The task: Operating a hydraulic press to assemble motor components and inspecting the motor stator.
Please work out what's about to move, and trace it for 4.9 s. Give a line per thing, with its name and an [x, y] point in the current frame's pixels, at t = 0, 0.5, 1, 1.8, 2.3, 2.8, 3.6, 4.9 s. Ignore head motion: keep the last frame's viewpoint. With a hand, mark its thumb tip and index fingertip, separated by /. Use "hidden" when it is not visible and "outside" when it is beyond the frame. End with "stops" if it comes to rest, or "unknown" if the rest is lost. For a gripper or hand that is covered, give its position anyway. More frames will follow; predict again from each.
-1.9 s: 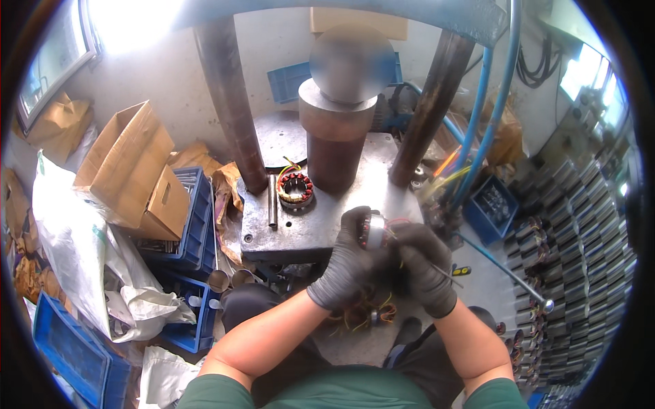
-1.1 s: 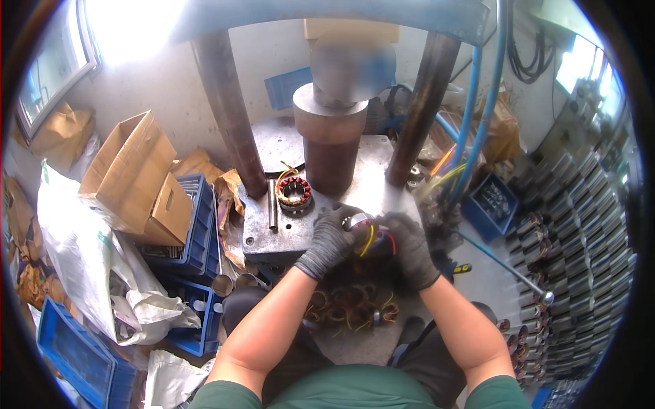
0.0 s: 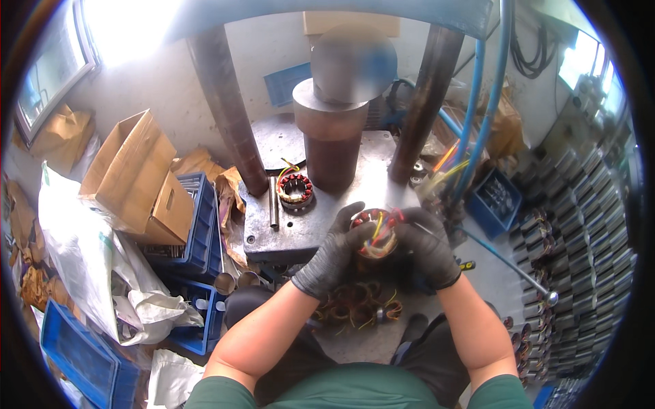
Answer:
motor stator with coloured wires: [374, 233] [384, 228] [393, 246] [392, 260] [392, 255] [394, 258] [381, 265] [389, 265]
thin metal rod tool: [430, 234] [441, 238] [448, 229] [438, 261] [455, 241] [451, 242] [440, 245] [450, 261]
left hand: [370, 223]/[371, 209] [401, 266]/[372, 193] [397, 273]/[391, 209] [399, 282]/[402, 225] [395, 273]/[390, 219] [396, 277]/[393, 223] [378, 297]/[387, 229] [393, 302]/[396, 230]
right hand: [398, 230]/[394, 220] [411, 232]/[411, 211] [422, 222]/[425, 205] [405, 240]/[409, 233] [447, 246]/[433, 234] [448, 241]/[429, 240] [435, 242]/[418, 247] [433, 261]/[422, 258]

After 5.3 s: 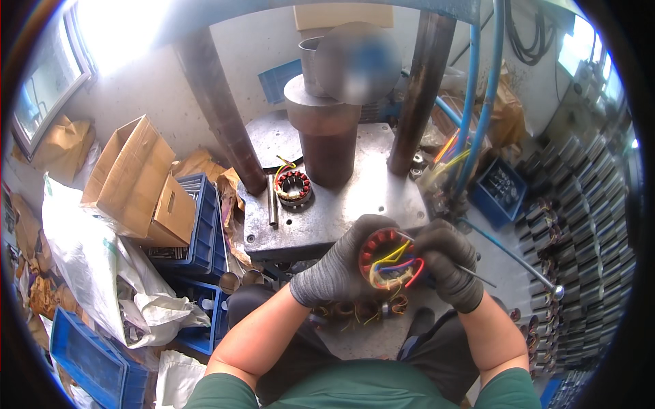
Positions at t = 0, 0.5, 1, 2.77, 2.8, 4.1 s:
motor stator with coloured wires: [388, 260] [386, 259] [385, 253] [376, 232] [374, 230] [366, 223]
thin metal rod tool: [445, 260] [444, 266] [431, 271] [440, 229] [441, 230] [400, 293]
left hand: [396, 292]/[394, 226] [396, 295]/[392, 225] [397, 288]/[391, 220] [391, 261]/[366, 195] [391, 260]/[366, 196] [381, 239]/[353, 193]
right hand: [425, 257]/[417, 248] [417, 254]/[412, 250] [406, 253]/[404, 245] [439, 228]/[425, 208] [436, 225]/[425, 207] [387, 290]/[380, 277]

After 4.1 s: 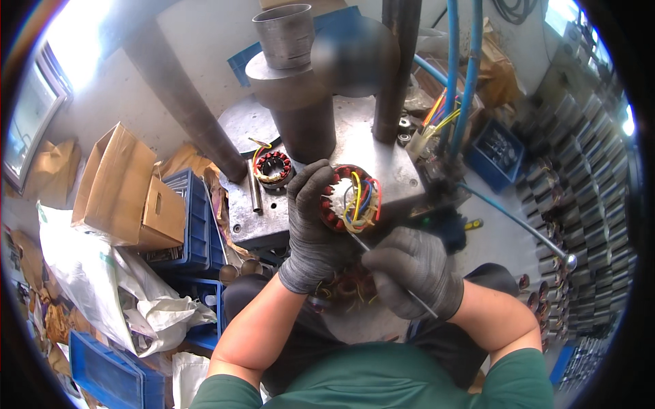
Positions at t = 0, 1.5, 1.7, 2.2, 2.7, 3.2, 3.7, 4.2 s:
motor stator with coloured wires: [348, 198] [349, 200] [343, 196] [348, 198] [351, 201] [347, 197] [344, 195] [340, 186]
thin metal rod tool: [393, 274] [378, 272] [393, 262] [398, 260] [394, 267] [409, 271] [450, 197] [427, 210]
left hand: [369, 214]/[328, 166] [374, 218]/[334, 174] [374, 220]/[321, 171] [369, 212]/[326, 168] [363, 212]/[336, 175] [363, 210]/[329, 170] [308, 181]/[356, 189] [295, 180]/[352, 176]
right hand: [379, 272]/[367, 259] [370, 280]/[363, 261] [379, 262]/[373, 252] [383, 258]/[376, 249] [373, 264]/[373, 252] [390, 278]/[386, 264] [453, 194]/[434, 183] [431, 212]/[413, 202]

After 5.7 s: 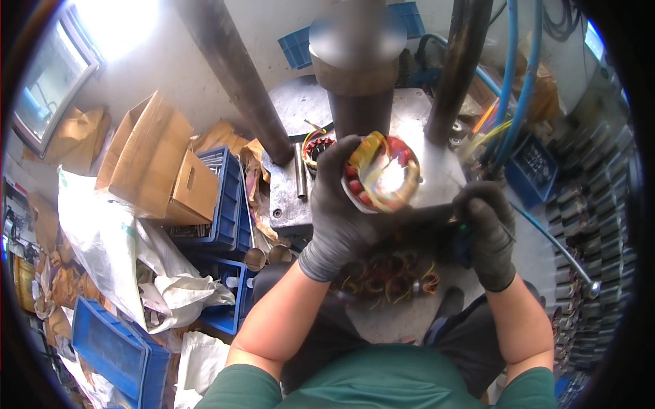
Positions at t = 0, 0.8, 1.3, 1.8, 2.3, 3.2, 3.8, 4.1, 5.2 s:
motor stator with coloured wires: [382, 174] [413, 199] [422, 200] [417, 195] [402, 193] outside outside outside outside
thin metal rod tool: [485, 209] [469, 251] [450, 249] [465, 220] [430, 163] [427, 169] [431, 174] [433, 176] hidden
left hand: [396, 191]/[360, 140] [424, 218]/[397, 163] [418, 219]/[405, 179] [417, 215]/[402, 180] [413, 223]/[373, 162] outside [349, 1]/outside outside [250, 288]/[243, 281]
right hand: [476, 205]/[467, 192] [431, 231]/[449, 218] [415, 237]/[429, 216] [469, 209]/[460, 201] [418, 187]/[417, 180] [421, 204]/[411, 188] [417, 216]/[410, 200] [419, 225]/[413, 208] [577, 271]/[583, 255]

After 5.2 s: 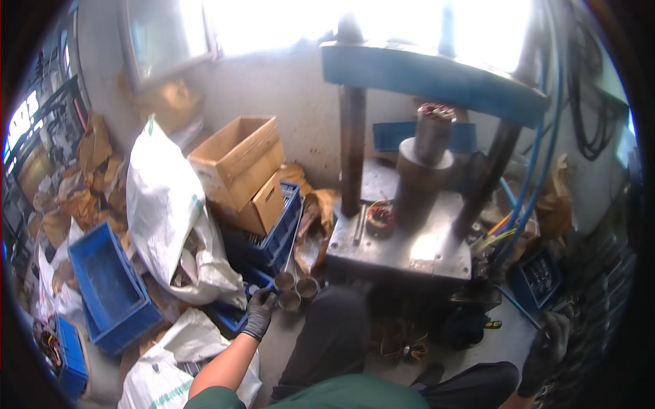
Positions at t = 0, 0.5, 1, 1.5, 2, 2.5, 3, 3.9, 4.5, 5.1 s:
shiny steel cylindrical housing: hidden hidden hidden hidden hidden hidden hidden [295, 224] [375, 113] [385, 88]
blue press lever with chrome knob: [520, 309] [508, 302] [508, 302] [508, 302] [508, 302] [508, 302] [518, 308] [547, 263] [540, 266] [540, 267]
left hand: [276, 297]/[272, 290] [291, 336]/[284, 334] [302, 355]/[296, 352] [307, 359]/[301, 356] [305, 360]/[298, 357] [300, 336]/[285, 328] [298, 313]/[290, 307] [286, 230]/[296, 214] [373, 110]/[380, 110] [390, 83]/[379, 82]
right hand: [540, 331]/[545, 317] [522, 238]/[523, 217] [448, 123]/[458, 103] [437, 124]/[448, 112] [440, 130]/[448, 113] [453, 132]/[461, 107] [549, 313]/[549, 306] [578, 228]/[579, 225] [577, 237]/[577, 232] [578, 238]/[579, 231]

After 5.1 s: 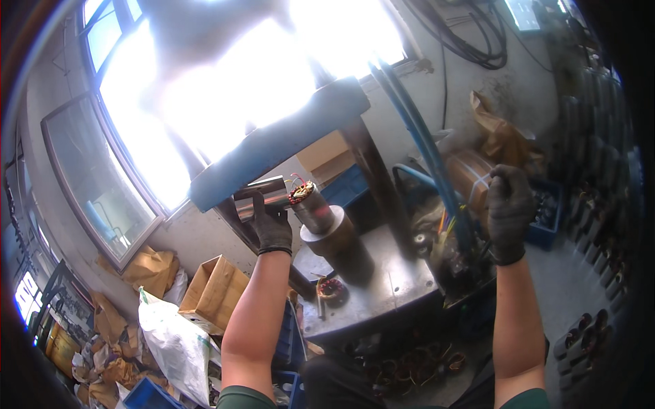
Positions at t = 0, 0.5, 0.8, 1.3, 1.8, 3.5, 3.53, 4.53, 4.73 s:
shiny steel cylindrical housing: [261, 198] [264, 191] [267, 184] [290, 171] [290, 174] [303, 170] stops
blue press lever with chrome knob: [487, 235] [486, 235] [487, 236] [486, 235] [480, 244] [505, 299] [505, 300] [507, 297] [499, 291]
left hand: [258, 195]/[257, 194] [263, 185]/[257, 186] [267, 179]/[260, 180] [296, 166]/[280, 163] [299, 168]/[278, 166] [327, 196]/[310, 188] stops
right hand: [501, 178]/[496, 171] [498, 176]/[495, 172] [496, 178]/[493, 167] [493, 189]/[490, 181] [492, 202]/[489, 192] [514, 353]/[523, 348] [514, 353]/[523, 349] [518, 355]/[524, 344] [517, 344]/[516, 333]

